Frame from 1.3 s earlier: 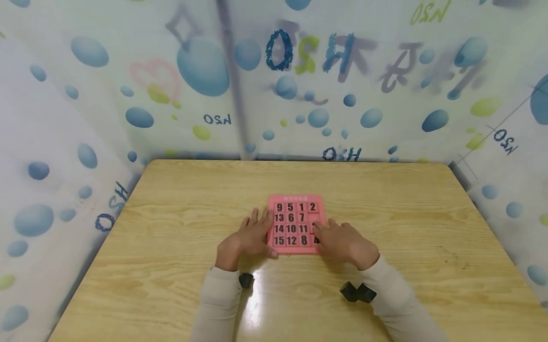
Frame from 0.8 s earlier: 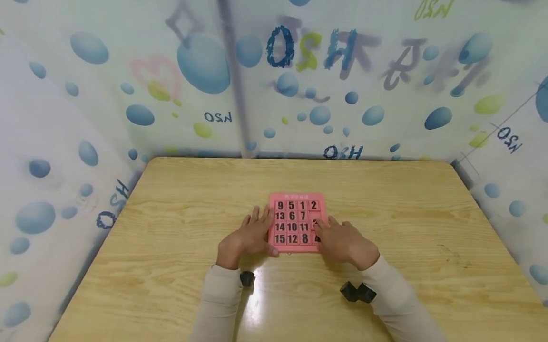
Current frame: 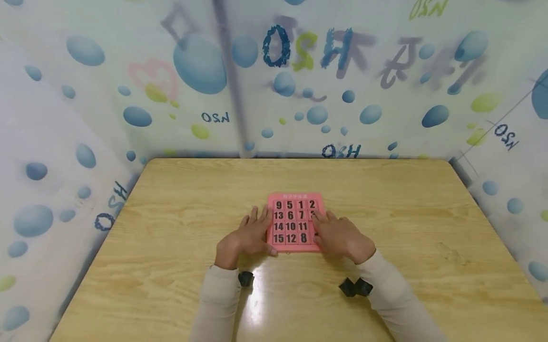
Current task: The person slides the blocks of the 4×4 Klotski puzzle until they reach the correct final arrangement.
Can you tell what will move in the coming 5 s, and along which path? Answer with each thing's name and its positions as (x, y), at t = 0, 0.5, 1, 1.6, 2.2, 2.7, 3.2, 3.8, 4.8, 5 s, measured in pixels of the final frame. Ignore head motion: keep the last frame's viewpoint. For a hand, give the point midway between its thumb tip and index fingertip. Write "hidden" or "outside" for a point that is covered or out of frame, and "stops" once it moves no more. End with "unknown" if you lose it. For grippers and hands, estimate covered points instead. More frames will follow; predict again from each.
pink number 4 tile: (315, 238) (315, 237) (316, 237) (315, 231) (314, 227) stops
pink number 8 tile: (303, 237) (303, 237) (303, 237) (303, 237) (303, 237) (304, 237) (312, 237) (316, 237) hidden hidden
right hand: (308, 228) (309, 242) (313, 253) (310, 245) (307, 242) (299, 255) (305, 253) (312, 253) (289, 258) (291, 257)

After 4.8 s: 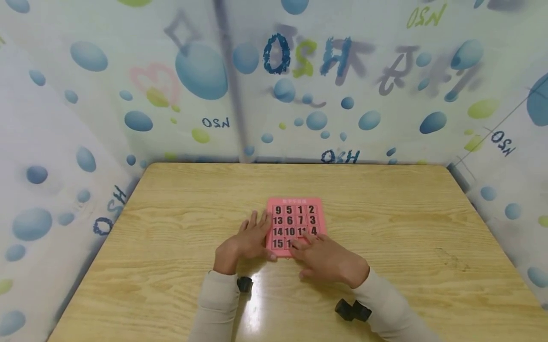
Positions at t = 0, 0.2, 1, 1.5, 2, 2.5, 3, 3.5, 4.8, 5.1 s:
pink number 12 tile: (291, 243) (294, 244) (303, 243) hidden hidden hidden hidden hidden hidden hidden
pink number 15 tile: (277, 243) (277, 243) (277, 243) (277, 243) (279, 243) (286, 243) (291, 242) (291, 243) hidden hidden
right hand: (288, 262) (290, 262) (301, 258) (286, 254) (271, 256) (278, 254) (284, 254) (281, 252) (266, 246) (267, 248)

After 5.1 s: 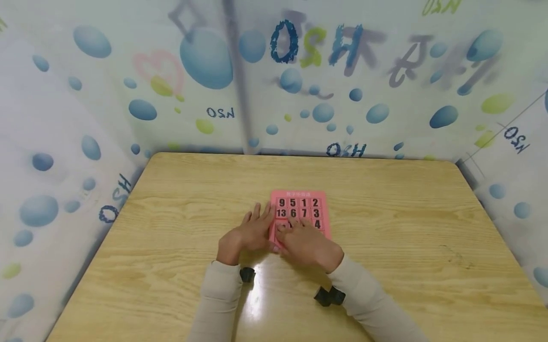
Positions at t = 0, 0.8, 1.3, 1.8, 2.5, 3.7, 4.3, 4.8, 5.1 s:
pink number 13 tile: (281, 213) (281, 213) (281, 215) (281, 218) (281, 223) stops
pink number 9 tile: (282, 202) (282, 202) (282, 202) (282, 202) (282, 202) (281, 207) (281, 213) stops
right hand: (270, 241) (271, 249) (273, 228) (273, 233) (274, 238) (273, 222) (274, 227) (283, 216) (280, 216)

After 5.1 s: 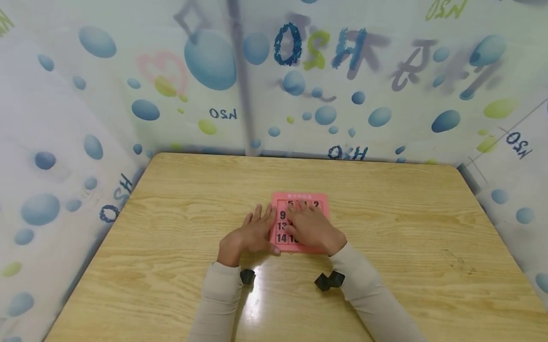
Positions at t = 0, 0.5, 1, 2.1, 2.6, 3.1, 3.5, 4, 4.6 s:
pink number 1 tile: (305, 203) (305, 203) (305, 204) (294, 204) stops
right hand: (281, 218) (273, 219) (295, 213) (287, 215) (303, 218) (309, 215) (301, 217) (297, 217) (309, 215)

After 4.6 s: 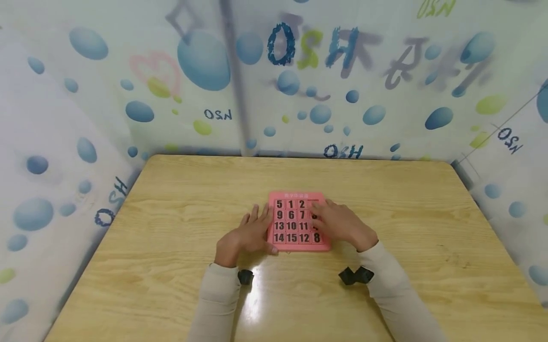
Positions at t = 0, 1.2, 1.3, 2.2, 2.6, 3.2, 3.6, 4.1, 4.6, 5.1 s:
pink number 3 tile: (314, 215) (314, 208) stops
pink number 4 tile: (316, 226) (316, 226) (316, 226) (316, 226) (316, 226) (316, 225) (315, 219) stops
right hand: (306, 214) (310, 217) (310, 216) (308, 215) (310, 226) (311, 238) (310, 232) (312, 231) (311, 230) (313, 246)

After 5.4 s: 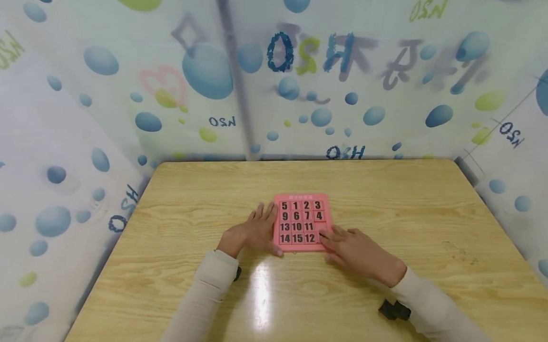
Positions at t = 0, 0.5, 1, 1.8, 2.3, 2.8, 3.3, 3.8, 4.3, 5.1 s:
pink number 12 tile: (310, 238) (310, 238) (310, 238) (310, 238) (316, 238) (321, 237) stops
pink number 15 tile: (297, 238) (297, 238) (297, 238) (297, 238) (297, 238) (297, 238) (297, 238) (298, 238) (302, 238) (310, 237)
right hand: (318, 247) (318, 242) (316, 237) (306, 251) (309, 252) (315, 252) (313, 241) (294, 251) (299, 252) (308, 251)

